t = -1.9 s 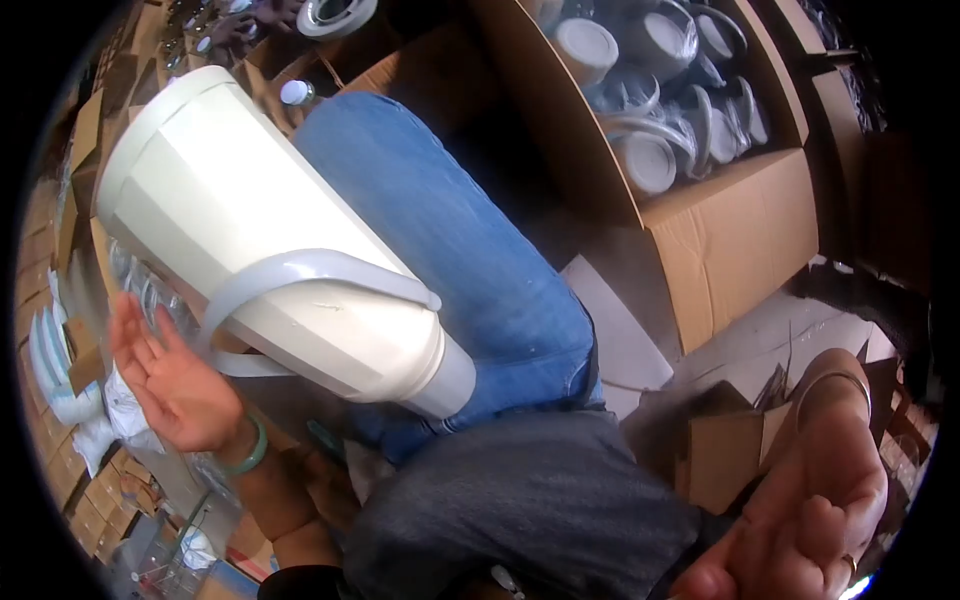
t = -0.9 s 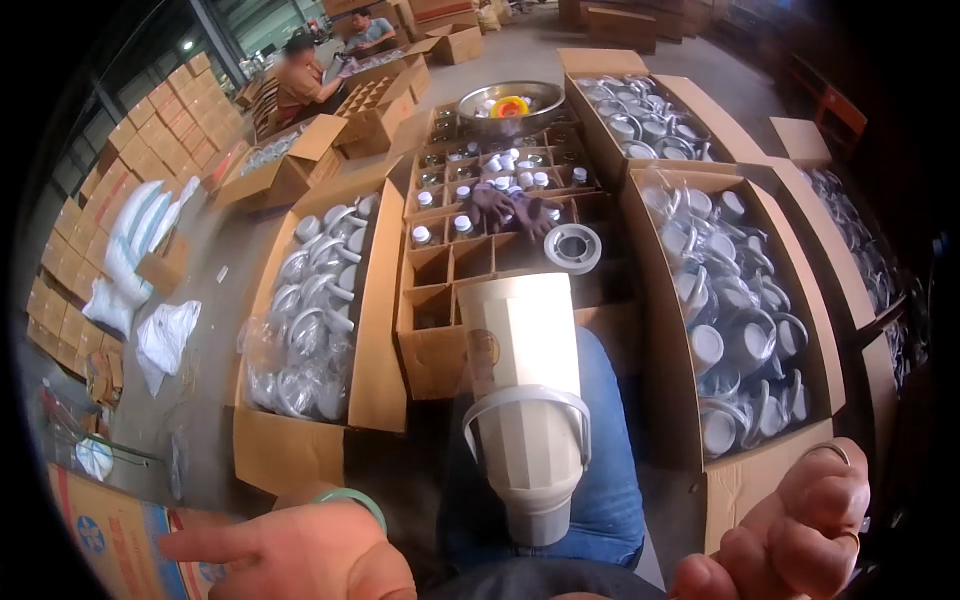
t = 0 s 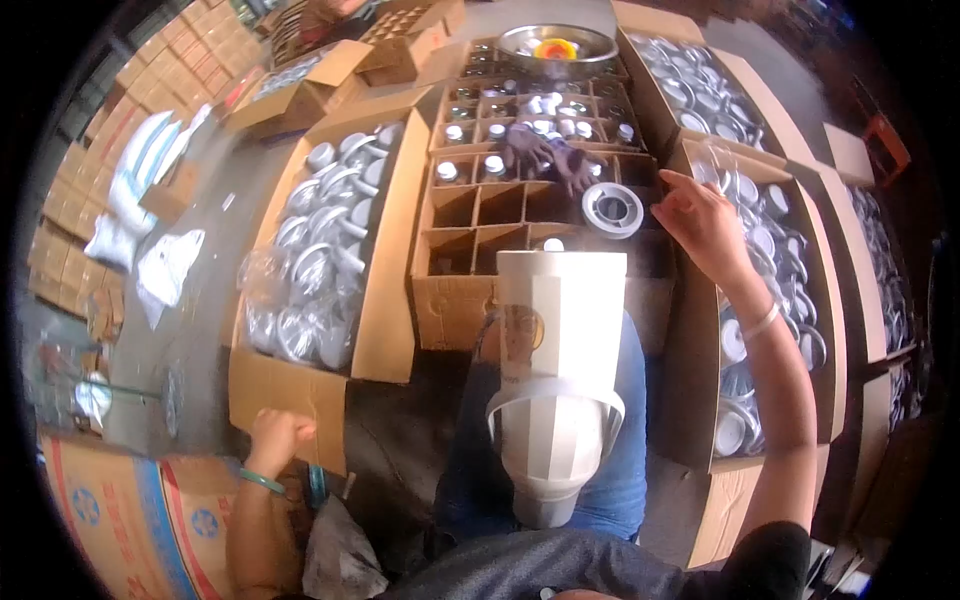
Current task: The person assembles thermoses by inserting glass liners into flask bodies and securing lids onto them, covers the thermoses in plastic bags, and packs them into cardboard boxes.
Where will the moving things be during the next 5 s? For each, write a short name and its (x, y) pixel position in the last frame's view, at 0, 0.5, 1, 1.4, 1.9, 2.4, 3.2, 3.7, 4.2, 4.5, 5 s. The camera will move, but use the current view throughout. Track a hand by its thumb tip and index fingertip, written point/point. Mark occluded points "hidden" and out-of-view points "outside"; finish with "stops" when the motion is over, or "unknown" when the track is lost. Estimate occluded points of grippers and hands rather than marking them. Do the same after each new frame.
cream thermos body with grey handle: (555, 375) (555, 375) (555, 375) (555, 375) (555, 375) (566, 352) (572, 345) (575, 341) (577, 325) (586, 318) (586, 318)
grey round thermos base lid: (612, 210) (613, 201) (576, 154) (585, 125) (599, 142) (599, 221) (591, 235) (591, 241) (585, 234) (583, 180) (568, 130)
left hand: (312, 433)/(306, 436) (509, 208)/(511, 195) (544, 148)/(552, 146) (554, 129)/(552, 117) (572, 148)/(564, 117) (551, 197)/(581, 210) (563, 209)/(574, 196) (560, 215)/(569, 210) (546, 188)/(566, 204) (531, 157)/(548, 148) (520, 131)/(531, 108)
right hand: (661, 213)/(666, 179) (599, 227)/(601, 197) (609, 165)/(607, 133) (612, 153)/(619, 141) (673, 118)/(679, 90) (647, 234)/(620, 209) (640, 186)/(591, 221) (634, 194)/(589, 225) (633, 183)/(591, 221) (655, 136)/(621, 162) (597, 179)/(608, 156)

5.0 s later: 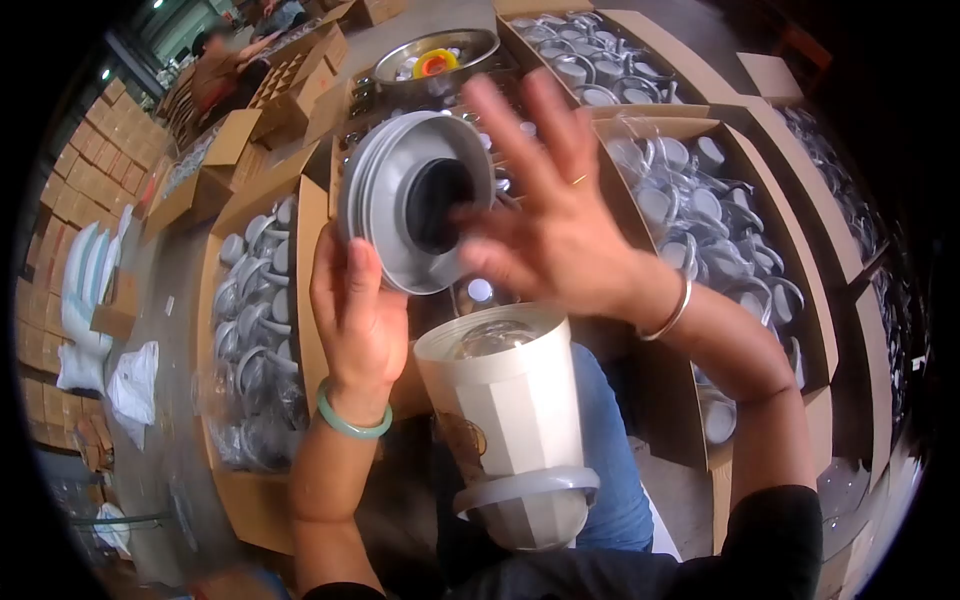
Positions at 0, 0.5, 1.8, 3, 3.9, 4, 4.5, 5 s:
cream thermos body with grey handle: (507, 427) (539, 420) (528, 442) (547, 438) (498, 436) (492, 436) (508, 435) (491, 449)
grey round thermos base lid: (420, 202) (382, 262) (505, 314) (527, 317) (481, 327) (475, 329) (505, 323) (460, 339)
left hand: (351, 242)/(366, 191) (328, 294)/(340, 270) (424, 331)/(459, 301) (487, 325)/(496, 321) (402, 323)/(452, 306) (381, 313)/(455, 293) (469, 349)/(464, 283) (434, 292)/(484, 287)
right hand: (469, 265)/(482, 217) (510, 345)/(477, 336) (569, 290)/(511, 296) (541, 271)/(481, 288) (530, 255)/(496, 306) (516, 255)/(490, 291) (523, 280)/(463, 293) (534, 413)/(451, 329)

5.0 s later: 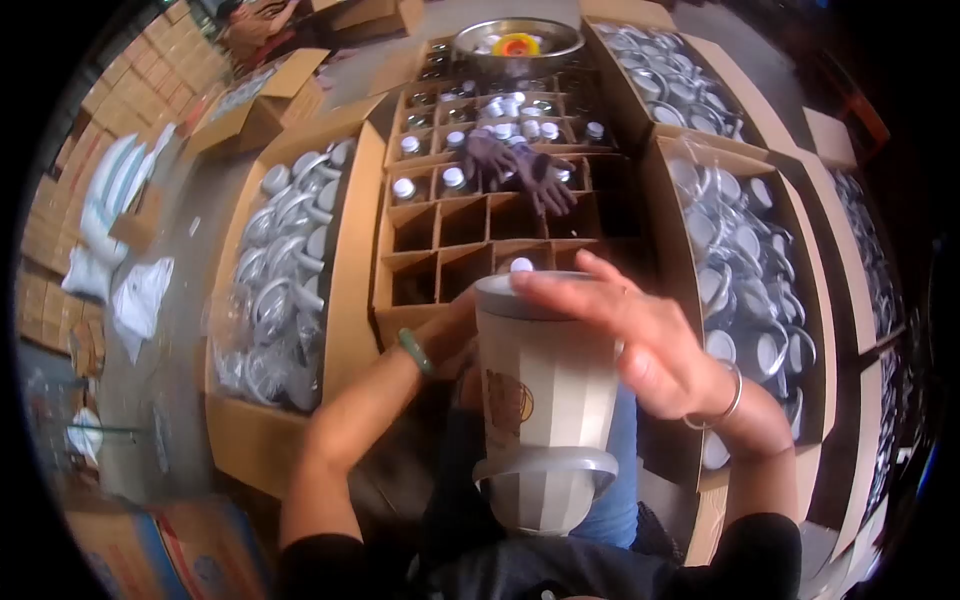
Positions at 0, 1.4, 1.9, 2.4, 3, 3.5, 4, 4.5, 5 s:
cream thermos body with grey handle: (547, 405) (538, 475) (535, 473) (518, 477) (501, 392) (506, 407) (506, 407) (506, 407) (488, 399)
grey round thermos base lid: (540, 294) (591, 408) (583, 394) (558, 402) (503, 298) (493, 314) (493, 314) (493, 314) (465, 296)
clear plastic bag: (233, 315) (233, 315) (233, 315) (233, 315) (225, 316) (402, 137) (478, 145) (497, 237) (501, 299)
left hand: (500, 253)/(545, 261) (500, 359)/(540, 340) (478, 361)/(537, 292) (484, 367)/(518, 344) (209, 289)/(215, 287) (399, 220)/(394, 145) (429, 207)/(430, 201) (400, 216)/(416, 222) (423, 480)/(423, 431)
right hand: (625, 361)/(551, 276) (588, 448)/(529, 408) (559, 418)/(529, 398) (525, 458)/(526, 389) (463, 309)/(491, 288) (514, 115)/(501, 110) (541, 180)/(537, 166) (563, 263)/(558, 240) (576, 445)/(568, 428)

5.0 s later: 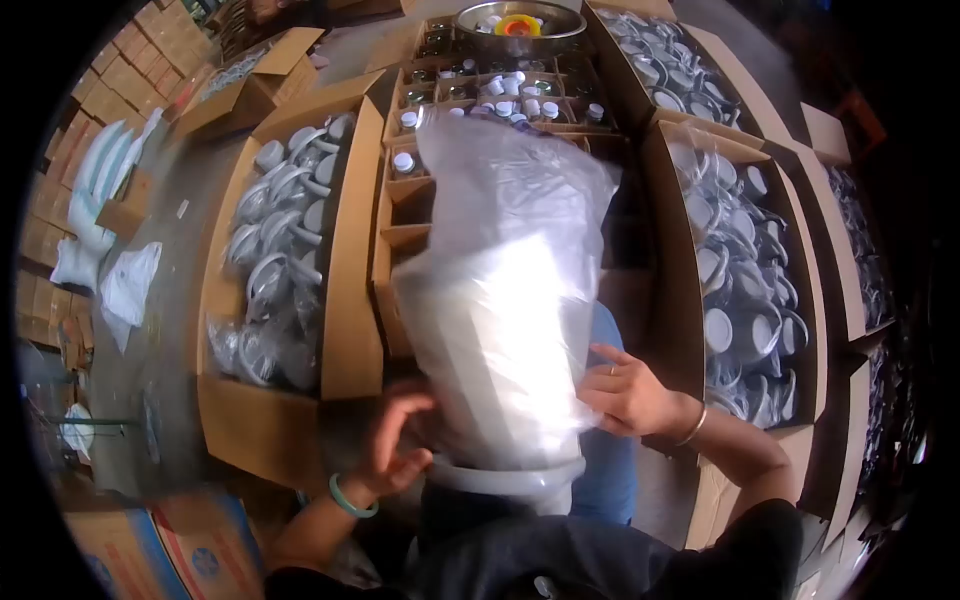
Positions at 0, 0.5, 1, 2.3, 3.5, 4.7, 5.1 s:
cream thermos body with grey handle: (502, 367) (484, 379) (388, 360) (264, 361) hidden hidden hidden
grey round thermos base lid: (480, 262) (455, 241) (488, 357) hidden hidden hidden hidden
clear plastic bag: (507, 270) (510, 333) (392, 516) hidden hidden hidden hidden
cream thermos body with grey handle: hidden hidden hidden (241, 307) (162, 567) (457, 388) (509, 395)
clear plastic bag: hidden hidden hidden hidden (431, 379) (617, 404) (617, 404)
left hand: (444, 451)/(441, 400) (483, 547)/(450, 525) (344, 489)/(271, 436) (237, 313)/(232, 298) unknown
right hand: (590, 413)/(582, 396) (558, 436)/(555, 420) (487, 449)/(499, 446) (483, 363)/(482, 345) (514, 396)/(506, 390) (570, 500)/(552, 442) (627, 537)/(623, 490)

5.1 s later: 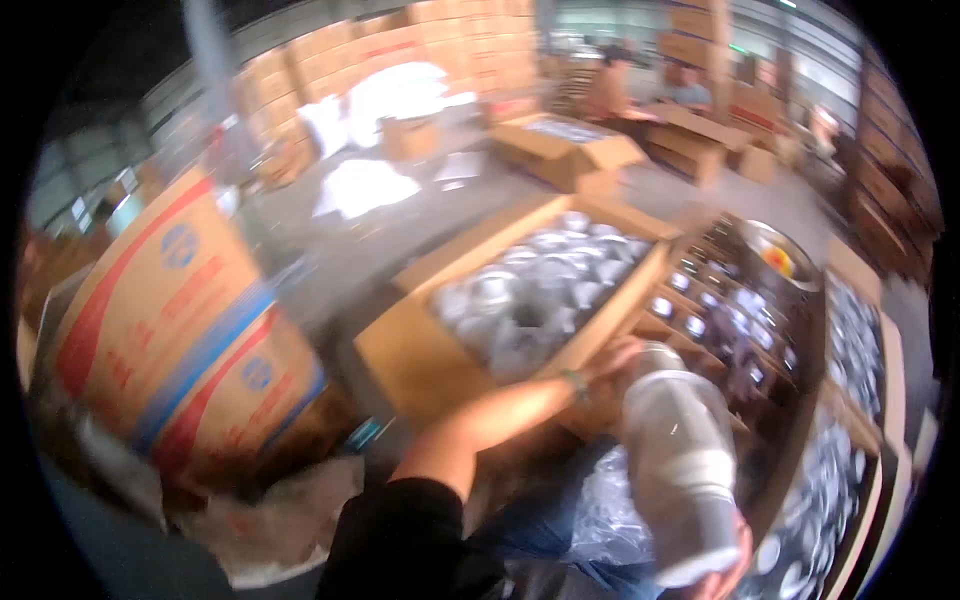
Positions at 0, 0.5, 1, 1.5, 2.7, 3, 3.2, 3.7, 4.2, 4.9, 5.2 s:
cream thermos body with grey handle: (679, 457) (674, 431) (712, 468) (713, 441) (672, 471) (672, 471) (672, 471) (672, 471) (672, 471) (674, 479) (670, 494)
grey round thermos base lid: (654, 360) (710, 325) (766, 402) (749, 383) hidden hidden hidden hidden hidden hidden hidden
silvery glass liner: (691, 331) (691, 331) (691, 331) (691, 331) (691, 331) (691, 331) (694, 330) (711, 302) (822, 319) (760, 403) (745, 431)
small white liner cap: (695, 324) (695, 324) (695, 324) (695, 324) (695, 324) (695, 324) (699, 326) (706, 272) (737, 336) hidden hidden
purple work glove: (722, 328) (722, 328) (722, 328) (722, 328) (722, 328) (722, 328) (722, 328) (742, 320) (762, 326) (813, 341) (813, 341)
left hand: (641, 349)/(646, 351) (683, 293)/(691, 318) (759, 385)/(754, 394) (723, 356)/(731, 340) (703, 371)/(708, 354) (693, 331)/(696, 308) (698, 339)/(700, 318) (711, 281)/(707, 264) (744, 304)/(756, 324) (752, 392)/(738, 345) (740, 436)/(739, 361)
right hand: (701, 564)/(719, 528) (623, 571)/(645, 537) (775, 463)/(798, 419) (807, 393)/(769, 375) (733, 410)/(742, 386) (715, 409)/(725, 393) (711, 401)/(719, 387) (756, 334)/(762, 331) (868, 342)/(851, 319) (806, 379)/(771, 373) (760, 433)/(758, 431)

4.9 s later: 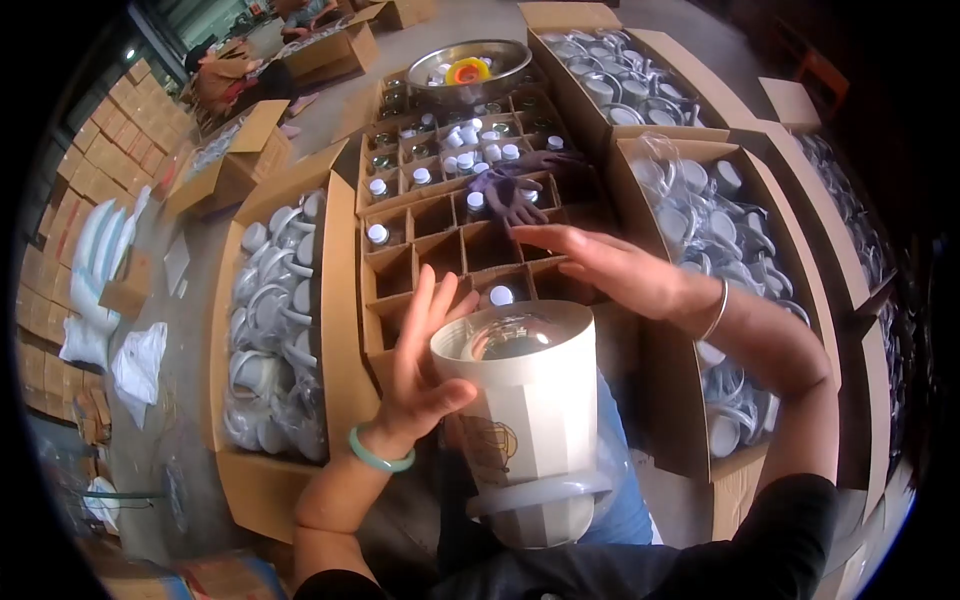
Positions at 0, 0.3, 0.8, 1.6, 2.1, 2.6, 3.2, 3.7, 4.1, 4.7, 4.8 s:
cream thermos body with grey handle: (525, 420) (536, 439) (536, 427) (449, 456) (451, 444) (464, 424) (520, 433) stops
grey round thermos base lid: hidden hidden hidden hidden hidden hidden (641, 284) (495, 280) (465, 249) (482, 313) (499, 334)
silvery glass liner: (514, 339) (529, 386) (522, 351) (400, 403) (413, 416) (450, 386) (462, 371) hidden hidden hidden hidden
purple work glove: (510, 199) (510, 199) (509, 196) (558, 169) stops
left hand: (463, 390)/(425, 269) (508, 449)/(440, 294) (463, 392)/(436, 277) (341, 369)/(388, 377) (330, 368)/(387, 377) (339, 364)/(404, 362) (475, 292)/(478, 235) (483, 366)/(464, 253) (449, 352)/(422, 234) (400, 346)/(456, 281) (408, 329)/(472, 325)
right hand: (564, 250)/(507, 256) (552, 380)/(551, 363) (506, 221)/(507, 213) (520, 365)/(518, 366) (525, 383)/(522, 380) (603, 417)/(602, 418) (620, 359)/(652, 312) (570, 421)/(560, 287) (538, 384)/(553, 280) (573, 282)/(518, 266) (570, 315)/(519, 301)

